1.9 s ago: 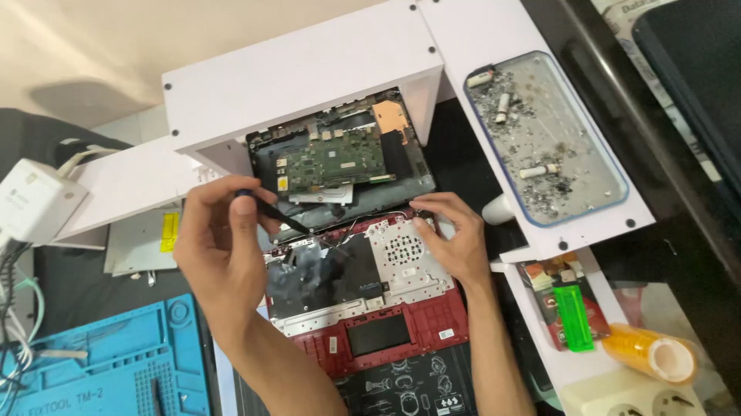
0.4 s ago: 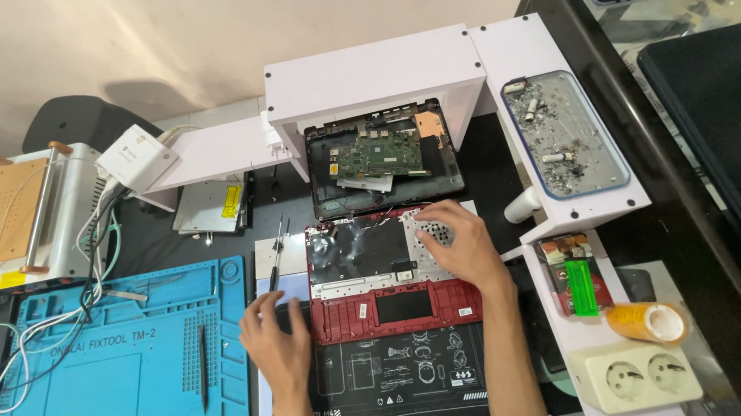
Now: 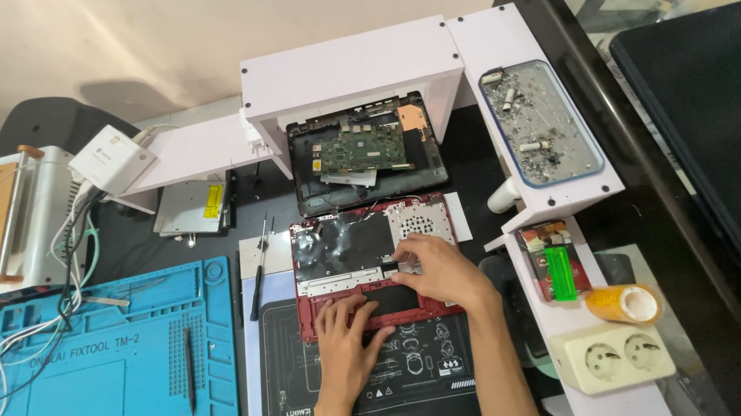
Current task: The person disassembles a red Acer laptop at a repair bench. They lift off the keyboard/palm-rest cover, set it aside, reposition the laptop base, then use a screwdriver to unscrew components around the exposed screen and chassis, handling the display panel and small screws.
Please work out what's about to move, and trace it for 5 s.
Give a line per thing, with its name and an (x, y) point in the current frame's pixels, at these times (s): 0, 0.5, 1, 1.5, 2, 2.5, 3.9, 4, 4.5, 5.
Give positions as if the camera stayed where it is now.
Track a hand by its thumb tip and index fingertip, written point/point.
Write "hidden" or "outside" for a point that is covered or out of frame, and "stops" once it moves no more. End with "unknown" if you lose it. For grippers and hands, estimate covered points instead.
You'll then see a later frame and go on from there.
red keyboard palm-rest cover: (377, 268) (379, 265) (379, 259) (355, 211) (347, 181) (375, 260) (380, 274) stops
left hand: (391, 330)/(373, 307) (391, 327)/(371, 314) (407, 345)/(393, 314) (403, 343)/(396, 311) (403, 344)/(396, 311) (400, 346)/(393, 317) (290, 327)/(294, 313) (291, 321)/(297, 310) (295, 323)/(295, 306) (286, 322)/(290, 307)
right hand: (396, 279)/(400, 263) (399, 329)/(400, 311) (398, 313)/(393, 294) (366, 212)/(369, 200) (348, 148)/(353, 141) (389, 316)/(398, 297) (462, 294)/(452, 270) (467, 294)/(456, 272) (479, 304)/(462, 274) (473, 300)/(458, 275)

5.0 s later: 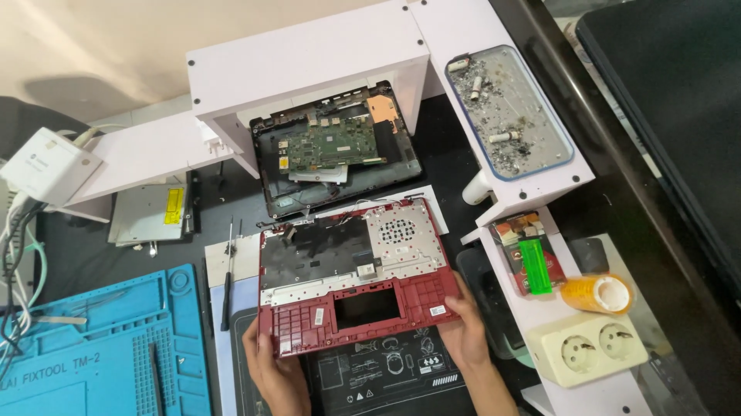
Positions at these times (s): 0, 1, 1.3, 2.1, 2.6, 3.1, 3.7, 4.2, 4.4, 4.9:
red keyboard palm-rest cover: (357, 276) (356, 271) (355, 273) (357, 272) (357, 271) (355, 273) (354, 272) (351, 267) (354, 259) (355, 260)
black Acer display panel: (365, 305) (362, 297) (362, 299) (363, 301) (364, 298) (363, 302) (362, 299) (358, 293) (359, 282) (362, 284)
left hand: (261, 332)/(264, 314) (256, 335)/(263, 314) (269, 336)/(272, 313) (264, 328)/(274, 312) (264, 324)/(279, 313) (268, 327)/(275, 313) (255, 325)/(264, 308) (245, 318)/(259, 305) (240, 302)/(256, 290) (272, 292)/(239, 266)
right hand: (452, 296)/(437, 270) (473, 299)/(429, 276) (464, 300)/(430, 283) (449, 291)/(429, 272) (477, 297)/(423, 274) (448, 282)/(422, 272) (455, 275)/(423, 267) (466, 278)/(427, 270) (454, 285)/(427, 273) (438, 292)/(430, 282)

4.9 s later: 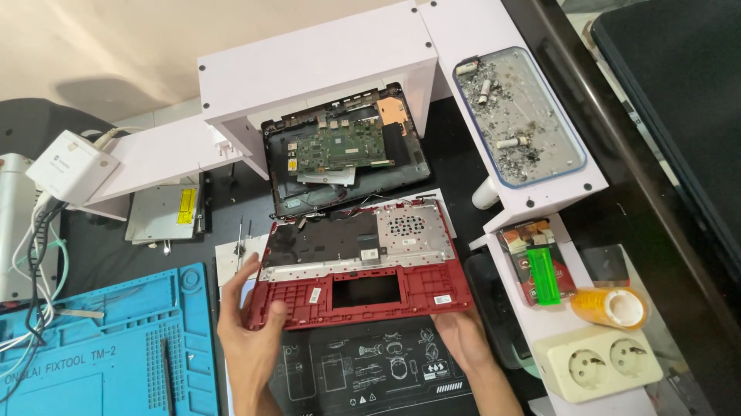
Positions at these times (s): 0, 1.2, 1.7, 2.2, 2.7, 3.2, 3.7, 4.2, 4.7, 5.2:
red keyboard palm-rest cover: (360, 263) (351, 198) (356, 215) (369, 268) (374, 283) (371, 283) (365, 271) (366, 274) (375, 279) (380, 286)
black Acer display panel: (365, 289) (366, 284) (370, 287) (370, 287) (381, 309) (380, 309) (374, 304) (376, 306) (388, 307) (375, 287)
left hand: (275, 294)/(243, 267) (256, 193)/(241, 188) (264, 230)/(247, 225) (271, 327)/(274, 307) (317, 362)/(304, 341) (317, 364)/(305, 348) (291, 329)/(287, 317) (300, 325)/(272, 311) (292, 327)/(277, 300) (310, 350)/(283, 310)
right hand: (445, 298)/(437, 287) (430, 302)/(420, 270) (409, 311)/(405, 275) (391, 321)/(395, 283) (397, 312)/(406, 287) (419, 298)/(424, 281) (430, 331)/(436, 291) (446, 309)/(444, 276) (478, 295)/(447, 272) (456, 294)/(441, 275)

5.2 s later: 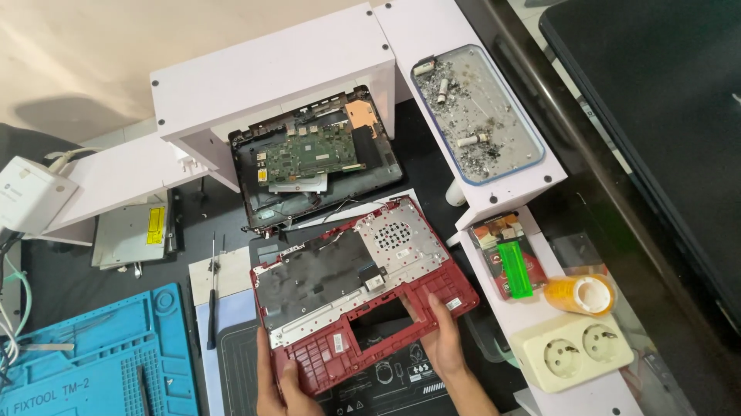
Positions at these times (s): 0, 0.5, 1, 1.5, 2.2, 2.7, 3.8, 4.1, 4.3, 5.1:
red keyboard palm-rest cover: (359, 295) (366, 300) (366, 299) (360, 284) (321, 221) (312, 232) (312, 243) (315, 208) (314, 195) (307, 172)
left hand: (290, 365)/(261, 327) (310, 373)/(270, 344) (309, 371)/(275, 338) (298, 357)/(259, 319) (232, 242)/(224, 240) (203, 252)/(202, 250) (137, 357)/(187, 284) (229, 283)/(220, 258) (233, 275)/(224, 251) (256, 261)/(248, 241)
right hand: (435, 296)/(421, 278) (445, 295)/(421, 274) (432, 305)/(429, 273) (417, 323)/(421, 269) (397, 317)/(410, 263) (395, 313)/(392, 282) (420, 240)/(398, 230) (406, 199)/(387, 190) (403, 180)/(385, 179) (393, 150)/(375, 150)

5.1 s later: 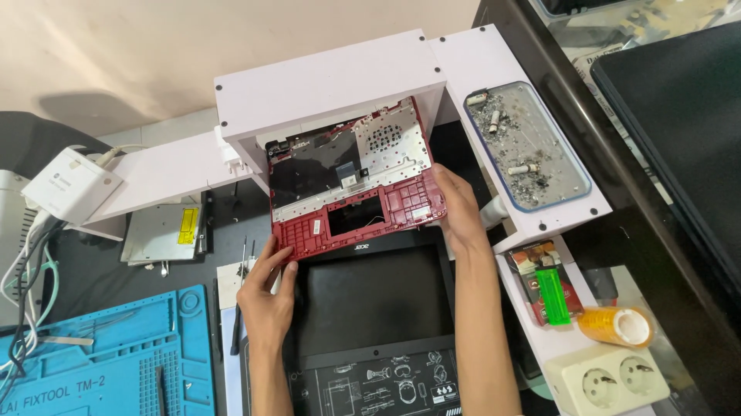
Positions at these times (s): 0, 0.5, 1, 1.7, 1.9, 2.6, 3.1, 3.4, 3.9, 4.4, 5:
red keyboard palm-rest cover: (351, 183) (354, 163) (354, 153) (351, 159) (351, 160) (349, 158) (351, 164) stops
left hand: (292, 265)/(286, 245) (298, 237)/(295, 226) (299, 219)/(295, 209) (289, 223)/(293, 210) (285, 224)/(291, 211) (282, 225)/(288, 215) (285, 225)/(290, 219) (267, 220)/(265, 208) (257, 218)/(267, 205) (260, 232)/(264, 223) (276, 248)/(275, 239)
right hand: (437, 168)/(417, 167) (440, 152)/(414, 146) (439, 145)/(417, 130) (425, 161)/(430, 146) (429, 164)/(431, 151) (431, 163)/(432, 156) (433, 169)/(434, 164) (428, 167)/(431, 155) (428, 161)/(425, 150) (436, 158)/(445, 135) (425, 215)/(425, 198)

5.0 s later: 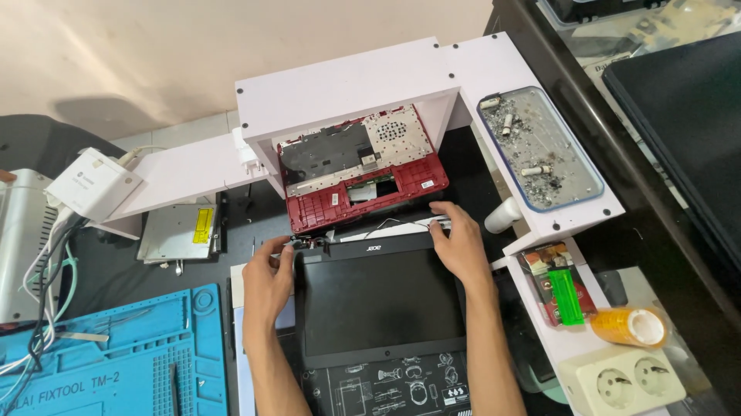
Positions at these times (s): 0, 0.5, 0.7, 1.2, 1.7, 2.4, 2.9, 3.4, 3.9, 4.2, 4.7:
black Acer display panel: (380, 300) (379, 305) (378, 308) (372, 310) (363, 296) (340, 307) (355, 243) (326, 265) (354, 309) (368, 302) (371, 292)
left hand: (289, 250)/(288, 241) (296, 256)/(284, 236) (294, 257)/(287, 242) (291, 251)/(296, 251) (279, 316)/(286, 297) (252, 253)/(256, 250) (285, 319)/(305, 291) (229, 264)/(231, 264) (267, 269)/(274, 263) (288, 264)/(279, 260) (294, 258)/(288, 244)
right hand: (436, 220)/(437, 203) (426, 225)/(420, 213) (426, 224)/(420, 212) (426, 220)/(415, 218) (428, 208)/(416, 214) (390, 247)/(374, 250) (417, 215)/(403, 205) (445, 259)/(410, 217) (415, 241)/(412, 239) (426, 244)/(432, 232) (430, 242)/(437, 224)

